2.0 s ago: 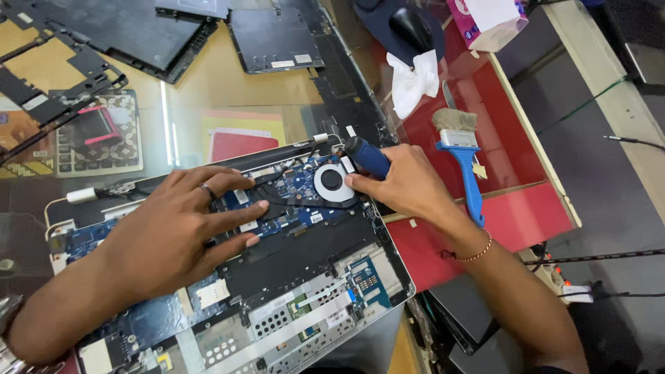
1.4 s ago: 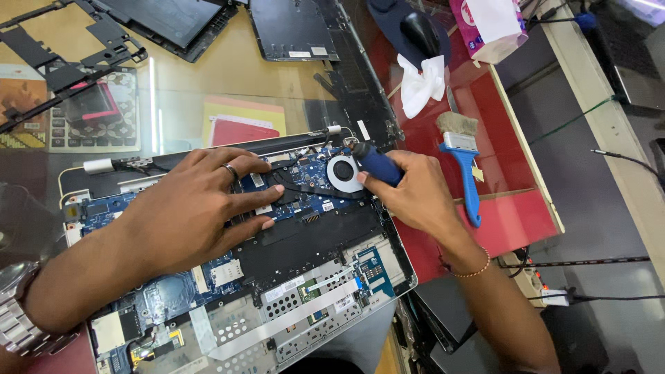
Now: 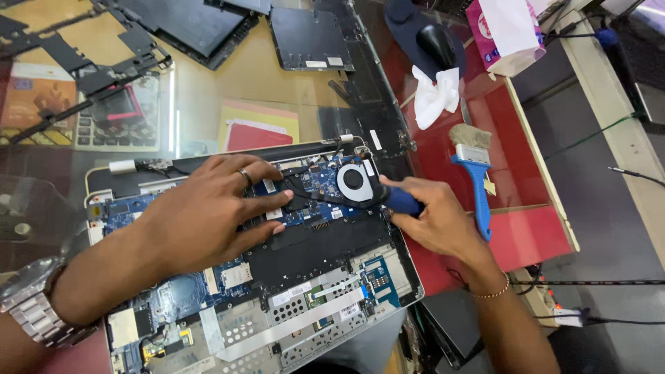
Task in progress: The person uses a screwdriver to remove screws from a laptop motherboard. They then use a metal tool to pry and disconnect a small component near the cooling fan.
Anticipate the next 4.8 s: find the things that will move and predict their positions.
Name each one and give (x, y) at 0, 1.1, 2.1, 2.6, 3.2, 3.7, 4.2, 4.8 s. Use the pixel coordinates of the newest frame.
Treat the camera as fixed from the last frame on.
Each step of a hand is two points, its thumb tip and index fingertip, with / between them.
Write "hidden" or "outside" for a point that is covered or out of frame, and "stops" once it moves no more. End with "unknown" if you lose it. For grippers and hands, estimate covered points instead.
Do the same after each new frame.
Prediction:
blue-handled screwdriver: (396, 198) (370, 97) (363, 103) (316, 114) (328, 113) (327, 100) (340, 101) (324, 114)
left hand: (279, 236)/(291, 203) (279, 233)/(283, 205) (291, 218)/(289, 207) (288, 220)/(289, 209) (309, 175)/(302, 169) (301, 169)/(311, 164) (306, 166)/(317, 164) (319, 183)/(315, 165)
right hand: (390, 217)/(378, 182) (365, 112)/(396, 53) (355, 120)/(389, 57) (289, 148)/(325, 98) (266, 140)/(317, 95) (311, 100)/(354, 21) (313, 141)/(320, 89) (290, 153)/(301, 126)

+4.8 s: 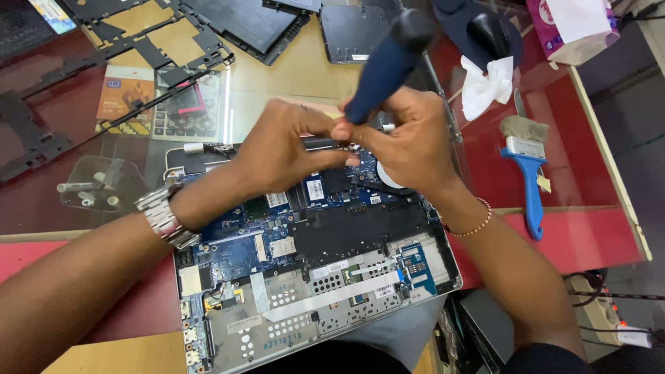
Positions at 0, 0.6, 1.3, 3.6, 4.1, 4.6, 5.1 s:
blue-handled screwdriver: (366, 100) (367, 97) (383, 96) (370, 104) (366, 99) (344, 122) (346, 114)
left hand: (359, 166)/(355, 149) (356, 165)/(357, 148) (353, 162)/(353, 158) (355, 156)/(346, 166) (348, 156)/(357, 156) (318, 214)/(316, 159) (333, 202)/(315, 160)
right hand: (333, 135)/(344, 111) (341, 133)/(359, 83) (333, 116)/(400, 29) (394, 44)/(448, 51) unknown

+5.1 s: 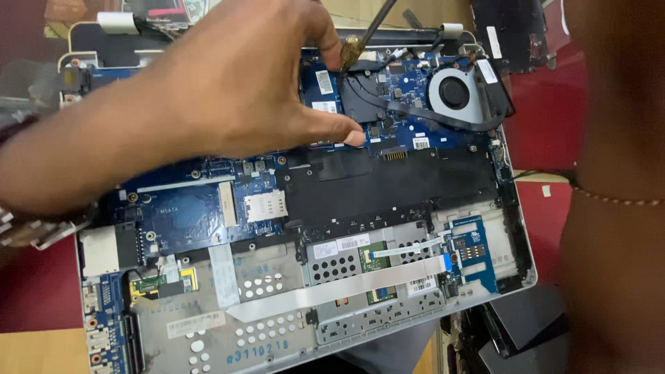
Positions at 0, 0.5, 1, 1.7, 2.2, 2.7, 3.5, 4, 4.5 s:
blue-handled screwdriver: (382, 15) (397, 7) (366, 3) outside outside outside outside outside outside
left hand: (356, 139)/(334, 69) (350, 130)/(313, 118) (317, 113)/(317, 116) (322, 158)/(354, 126) (414, 39)/(395, 29) (396, 58)/(384, 69) (371, 64)/(391, 43) (368, 67)/(389, 75) (397, 76)/(381, 94)
right hand: (436, 86)/(435, 97) (447, 102)/(437, 114) (470, 118)/(454, 126) (544, 38)/(513, 38) outside outside outside/(464, 4) unknown

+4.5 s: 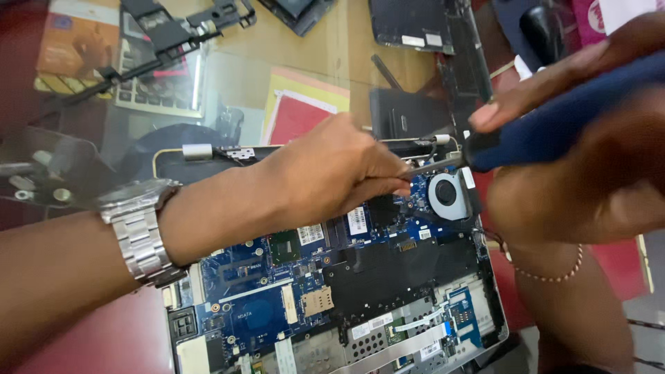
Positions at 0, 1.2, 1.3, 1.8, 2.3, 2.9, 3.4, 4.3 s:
blue-handled screwdriver: (504, 146) (508, 108) (500, 123) (497, 102) (476, 121) outside (601, 191) (571, 209)
left hand: (411, 199)/(396, 204) (402, 194)/(409, 190) (405, 193)/(407, 189) (397, 191)/(407, 185) (388, 196)/(369, 197) (362, 220)/(378, 192) (359, 277)/(372, 222) (357, 271)/(382, 226)
right hand: (654, 114)/(570, 106) (476, 90)/outside outside (507, 109)/outside (531, 132)/outside outside outside outside/(614, 167)

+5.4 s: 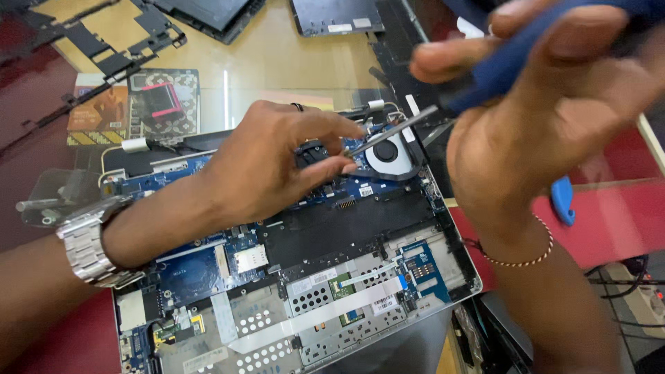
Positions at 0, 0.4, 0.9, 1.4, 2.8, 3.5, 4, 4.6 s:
blue-handled screwdriver: (468, 93) (401, 66) (447, 84) (431, 89) (384, 110) (370, 94) (395, 126) (424, 129)
left hand: (356, 175)/(364, 142) (346, 176)/(361, 161) (293, 213)/(315, 187) (299, 216)/(318, 186) (355, 159)/(359, 140) (352, 142)/(329, 161) (367, 162)/(363, 174) (386, 173)/(383, 149)
right hand: (567, 30)/(593, 12) (342, 150)/(333, 125) (363, 150)/(368, 145) (354, 156)/(362, 146) (343, 168)/(348, 181) (332, 169)/(333, 165) (337, 179)/(353, 195) (347, 173)/(358, 177)

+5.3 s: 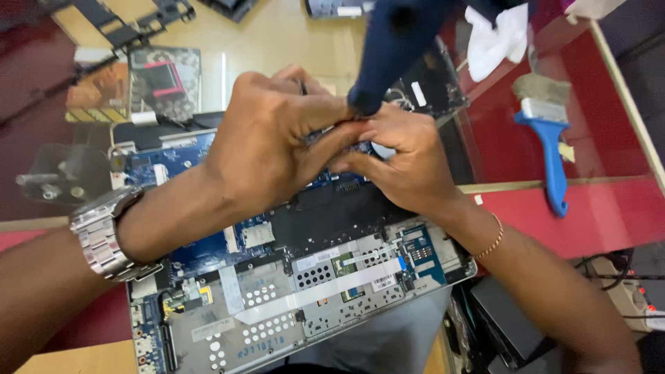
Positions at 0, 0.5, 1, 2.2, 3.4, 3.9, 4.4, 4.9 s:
blue-handled screwdriver: (372, 88) (390, 105) (367, 85) (398, 86) (378, 75) (372, 76) (370, 84) (384, 106)
left hand: (371, 137)/(365, 128) (375, 144)/(376, 138) (371, 136)/(373, 140) (359, 152)/(375, 152) (344, 149)/(345, 162) (344, 150)/(325, 166) (337, 152)/(349, 157) (349, 172)/(360, 161)
right hand: (330, 171)/(335, 155) (345, 152)/(367, 168) (375, 148)/(387, 94) (439, 103)/outside (351, 121)/(381, 18) (349, 118)/(380, 20) (405, 123)/outside (423, 136)/(488, 5)

